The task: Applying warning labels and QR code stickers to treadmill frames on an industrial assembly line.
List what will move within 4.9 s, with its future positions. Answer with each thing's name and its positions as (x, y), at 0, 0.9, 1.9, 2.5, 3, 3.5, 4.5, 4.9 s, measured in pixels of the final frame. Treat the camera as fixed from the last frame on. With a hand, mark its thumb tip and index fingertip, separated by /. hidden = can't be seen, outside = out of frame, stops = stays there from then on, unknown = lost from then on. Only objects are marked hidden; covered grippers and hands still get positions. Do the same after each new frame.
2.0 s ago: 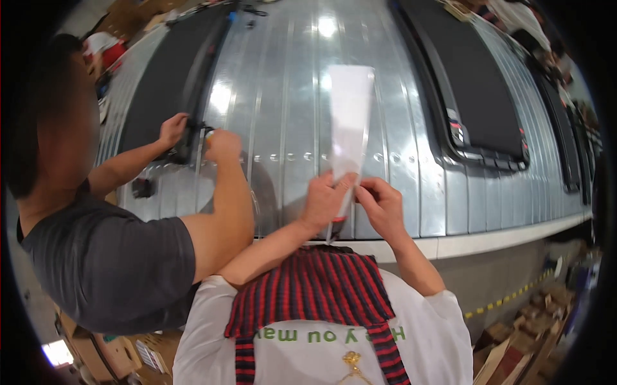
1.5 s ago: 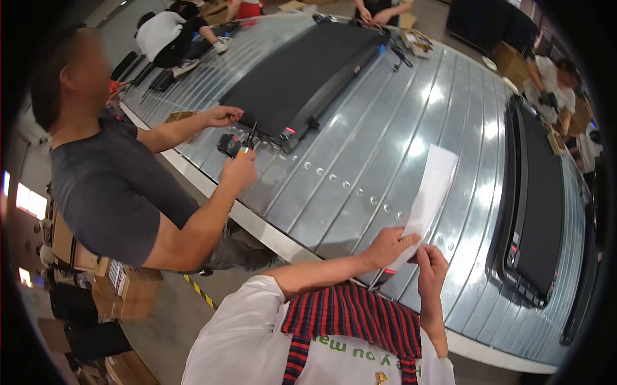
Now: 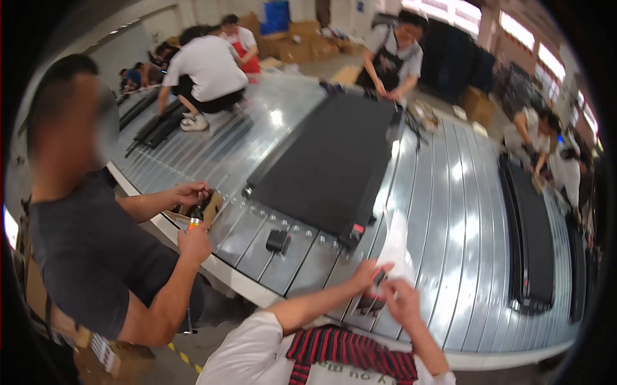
white sticker backing sheets: (393, 252) (385, 241) (343, 253) (342, 257) (340, 258) (338, 259) (336, 257) (337, 263)
red and black warning label: hidden (357, 266) (364, 223) stops
left hand: (391, 266)/(388, 268) (371, 260)/(371, 263) (336, 241)/(337, 240) (336, 242)/(339, 242) (338, 243)/(338, 242) (336, 244)/(337, 242) (340, 242)/(342, 240) (340, 248)/(341, 246)
right hand: (384, 290)/(386, 285) (370, 272)/(369, 267) (370, 223)/(369, 224) (369, 226)/(368, 228) (365, 226)/(367, 228) (365, 225)/(366, 226) (368, 223)/(369, 226) (369, 228)/(370, 230)

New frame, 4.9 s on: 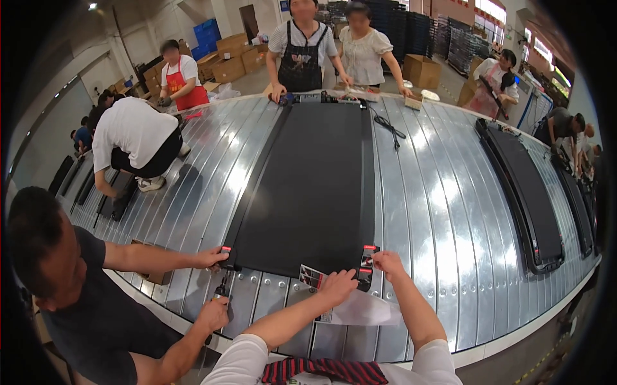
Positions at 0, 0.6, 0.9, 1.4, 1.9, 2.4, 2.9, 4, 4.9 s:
white sticker backing sheets: (351, 306) (353, 303) (355, 301) (350, 301) (350, 300) (348, 300) (347, 307) (241, 268) (210, 264)
left hand: (349, 289)/(350, 287) (345, 287)/(345, 284) (346, 286)/(345, 284) (343, 288)/(343, 283) (344, 286)/(344, 283) (344, 282)/(348, 282) (350, 290)/(350, 289) (230, 293)/(234, 284) (211, 299)/(218, 285)
right hand: (373, 255)/(374, 258) (371, 251)/(372, 254) (368, 254)/(369, 255) (370, 253)/(371, 255) (370, 253)/(371, 255) (370, 253)/(371, 255) (363, 263)/(377, 260) (273, 308)/(269, 299) (249, 301)/(249, 299)

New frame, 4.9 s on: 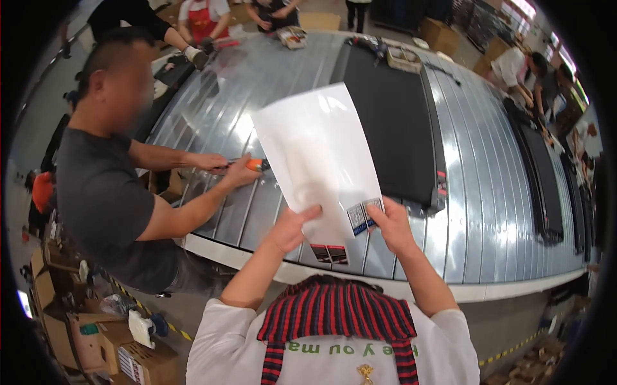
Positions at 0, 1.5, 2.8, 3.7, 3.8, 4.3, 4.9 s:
white sticker backing sheets: (318, 164) (292, 175) (294, 177) (330, 172) (329, 174) (291, 223) (311, 200)
QR code sticker: hidden hidden (317, 207) (291, 204) (288, 203) (345, 152) (328, 157)
left hand: (317, 207)/(319, 192) (319, 215)/(323, 196) (297, 197)/(300, 195) (316, 201)/(316, 201) (306, 198)/(306, 196) (284, 203)/(284, 203) (305, 187)/(308, 186)
right hand: (369, 206)/(363, 205) (350, 220)/(349, 207) (338, 210)/(339, 210) (302, 215)/(302, 211) (311, 218)/(313, 216) (357, 163)/(358, 166) (338, 166)/(340, 169)

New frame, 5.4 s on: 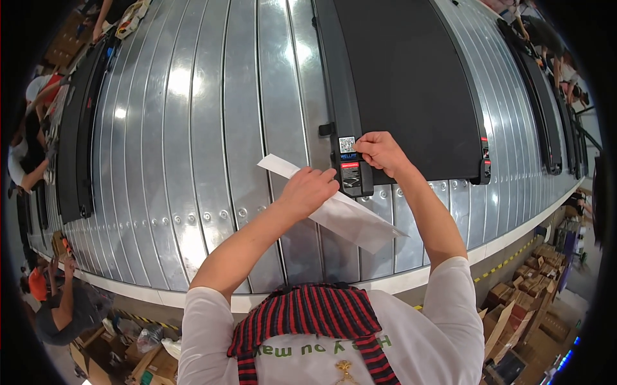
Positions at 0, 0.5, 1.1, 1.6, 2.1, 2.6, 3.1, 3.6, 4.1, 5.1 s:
white sticker backing sheets: (339, 210) (335, 207) (342, 212) (269, 244) (186, 290) (158, 320) (139, 316) (85, 310) (66, 270) (59, 250)
QR code sticker: (348, 148) (348, 148) (347, 149) (339, 157) (331, 166) (331, 166) (331, 166) hidden hidden hidden
left hand: (326, 191)/(326, 190) (318, 192)/(321, 188) (328, 186)/(330, 185) (226, 254)/(226, 249) (187, 321)/(186, 316) (166, 346)/(167, 343) (149, 341)/(151, 339) (95, 319)/(96, 312) (74, 284)/(75, 274) (72, 270)/(77, 263)
right hand: (356, 146)/(358, 150) (357, 145)/(359, 150) (358, 150)/(362, 146) (338, 149)/(343, 128) unknown

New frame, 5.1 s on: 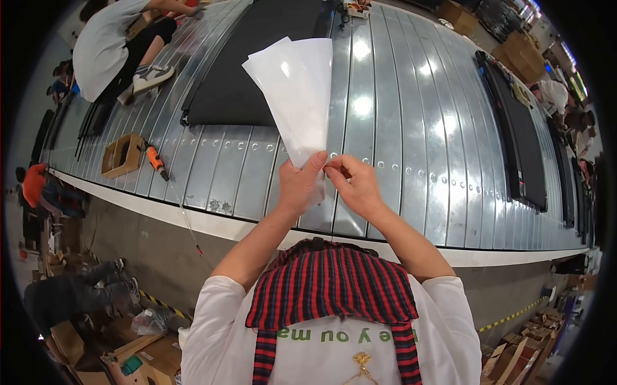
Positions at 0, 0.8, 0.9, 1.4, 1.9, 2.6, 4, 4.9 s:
white sticker backing sheets: (297, 108) (278, 105) (273, 101) (266, 123) (249, 113) (238, 121) (349, 152) (326, 173)
red and black warning label: hidden hidden hidden hidden hidden (319, 138) (503, 167) (370, 133)
left hand: (321, 151)/(320, 152) (312, 144)/(312, 149) (312, 140)/(312, 145) (298, 166)/(300, 171) (287, 144)/(290, 148) (255, 143)/(253, 138) (291, 193)/(303, 181) (291, 205)/(294, 195)
right hand: (330, 171)/(331, 167) (319, 160)/(319, 159) (318, 154)/(318, 153) (305, 179)/(306, 176) (298, 162)/(296, 157) (333, 130)/(329, 132) (515, 164)/(511, 156) (346, 184)/(362, 159)

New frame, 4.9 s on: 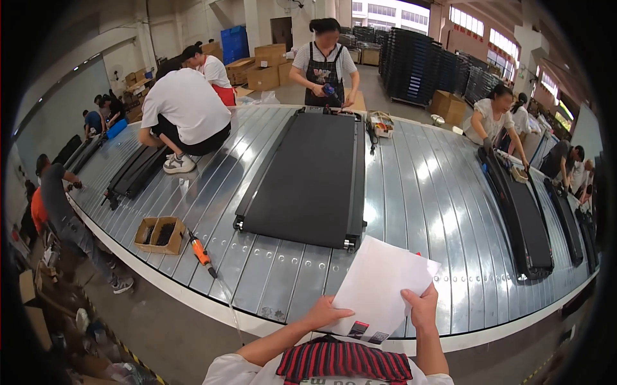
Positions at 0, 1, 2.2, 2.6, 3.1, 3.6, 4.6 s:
white sticker backing sheets: (383, 287) (395, 284) (377, 304) (351, 294) (370, 320) (408, 316) (443, 291)
red and black warning label: (418, 255) (422, 240) (393, 272) hidden hidden hidden hidden
left hand: (352, 313)/(351, 305) (379, 313)/(375, 304) (345, 317)/(347, 310) (340, 316)/(338, 306) (343, 321)/(342, 315) (384, 316)/(381, 308) (428, 299)/(432, 295)
right hand: (402, 294)/(412, 275) (418, 276)/(421, 256) (406, 299)/(405, 275) (388, 329)/(391, 304) (383, 344)/(388, 329) (421, 331)/(423, 315) (450, 316)/(452, 298)

